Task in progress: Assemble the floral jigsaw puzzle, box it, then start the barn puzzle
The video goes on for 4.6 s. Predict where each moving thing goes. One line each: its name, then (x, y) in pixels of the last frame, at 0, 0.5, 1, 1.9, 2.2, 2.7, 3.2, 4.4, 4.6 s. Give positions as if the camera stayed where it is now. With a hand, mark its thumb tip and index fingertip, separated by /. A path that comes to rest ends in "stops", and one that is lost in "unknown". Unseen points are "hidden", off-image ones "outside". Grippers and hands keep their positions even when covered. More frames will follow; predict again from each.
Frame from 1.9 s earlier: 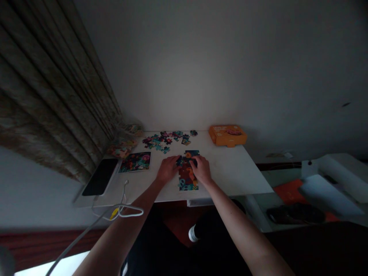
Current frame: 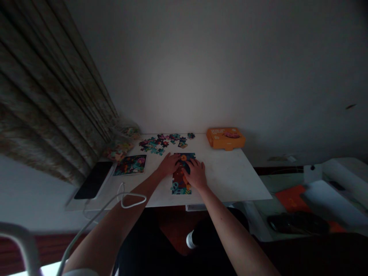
left hand: (179, 163)/(183, 159) (173, 175)/(176, 168) (176, 177)/(178, 170) (165, 168)/(166, 162) (165, 168)/(167, 162) (167, 152)/(166, 147) (171, 147)/(167, 140) (169, 174)/(169, 165) (172, 174)/(173, 166)
right hand: (183, 168)/(185, 162) (184, 168)/(186, 162) (185, 158)/(186, 154) (161, 150)/(160, 145) (188, 149)/(188, 148) (193, 158)/(195, 152) (193, 158)/(195, 152) (187, 168)/(190, 158) (187, 168)/(191, 158)

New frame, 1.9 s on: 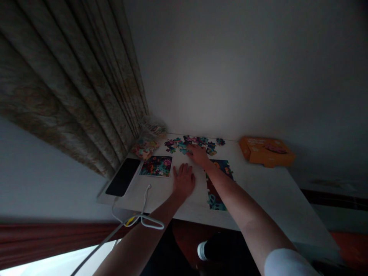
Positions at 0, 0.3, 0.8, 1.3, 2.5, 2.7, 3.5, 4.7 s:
left hand: (192, 175)/(193, 168) (192, 175)/(193, 168) (195, 157)/(193, 151) (198, 151)/(194, 142) (196, 183)/(197, 172) (199, 184)/(200, 174) (203, 187)/(208, 183) (190, 147)/(188, 140)
right hand: (188, 153)/(187, 148) (218, 157)/(217, 155) (223, 168)/(225, 161) (223, 168)/(225, 162) (217, 179)/(220, 168) (217, 179)/(220, 168) (217, 179)/(220, 168) (221, 172)/(224, 168)

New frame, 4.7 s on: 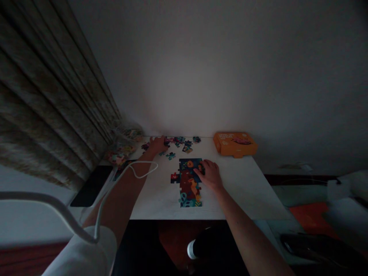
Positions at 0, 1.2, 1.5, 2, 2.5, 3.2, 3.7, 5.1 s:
navy and red puzzle piece: hidden (175, 177) (176, 170) stops
left hand: (167, 148)/(165, 142) (172, 184)/(174, 182) (171, 178)/(171, 175) (172, 179)/(175, 174) (174, 179)/(177, 174) (172, 158)/(175, 156) (179, 143)/(178, 140) (171, 189)/(173, 183)
right hand: (195, 168)/(199, 164) (175, 179)/(172, 173) (178, 168)/(176, 165) (179, 169)/(176, 167) (184, 178)/(182, 171) (182, 179)/(180, 172) (185, 172)/(186, 169) (187, 178)/(186, 177)

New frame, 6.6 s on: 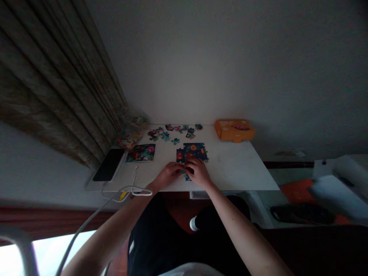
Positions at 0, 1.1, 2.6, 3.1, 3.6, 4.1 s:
teal leaf puzzle piece: hidden hidden hidden (189, 126) (185, 155) (182, 169)
left hand: (181, 172)/(185, 170) (179, 174)/(185, 168) (182, 174)/(185, 169) (180, 174)/(184, 169) (182, 172)/(182, 160) (183, 175)/(183, 165)
right hand: (185, 169)/(183, 168) (186, 168)/(184, 171) (185, 129)/(185, 127) (187, 127)/(186, 126) (188, 156)/(188, 152) (184, 170)/(187, 172)

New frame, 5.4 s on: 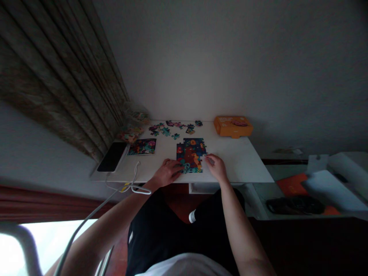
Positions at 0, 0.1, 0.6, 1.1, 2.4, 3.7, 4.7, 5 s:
turquoise and navy puzzle piece: (175, 136) (175, 136) (175, 136) (175, 136) (175, 136) (175, 137) (213, 146) (208, 154)
left hand: (179, 174)/(184, 170) (178, 173)/(184, 169) (179, 173)/(184, 169) (180, 174)/(187, 168) (184, 157)/(186, 150) (180, 156)/(183, 154) stops
right hand: (206, 158)/(204, 158) (205, 158)/(204, 159) (205, 158)/(204, 159) (205, 158)/(204, 160) (204, 156)/(203, 158) (175, 140)/(172, 130) (211, 146)/(214, 143) (210, 153)/(209, 150)

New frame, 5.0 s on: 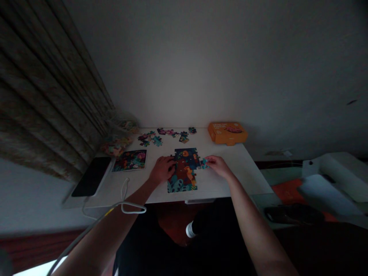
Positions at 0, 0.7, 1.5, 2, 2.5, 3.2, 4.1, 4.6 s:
turquoise and navy puzzle piece: (204, 163) (203, 164) (197, 161) stops
left hand: (173, 167)/(177, 164) (173, 167)/(177, 164) (174, 167)/(177, 163) (163, 151)/(164, 146) (172, 157)/(173, 152) (163, 140)/(163, 143) (167, 134)/(164, 130) (156, 135)/(153, 133)
right hand: (206, 163)/(204, 160) (202, 164)/(199, 163) (203, 164)/(201, 162) (203, 164)/(201, 163) (197, 141)/(198, 144) (194, 133)/(195, 139) (190, 136)/(193, 142) (190, 136)/(192, 141)

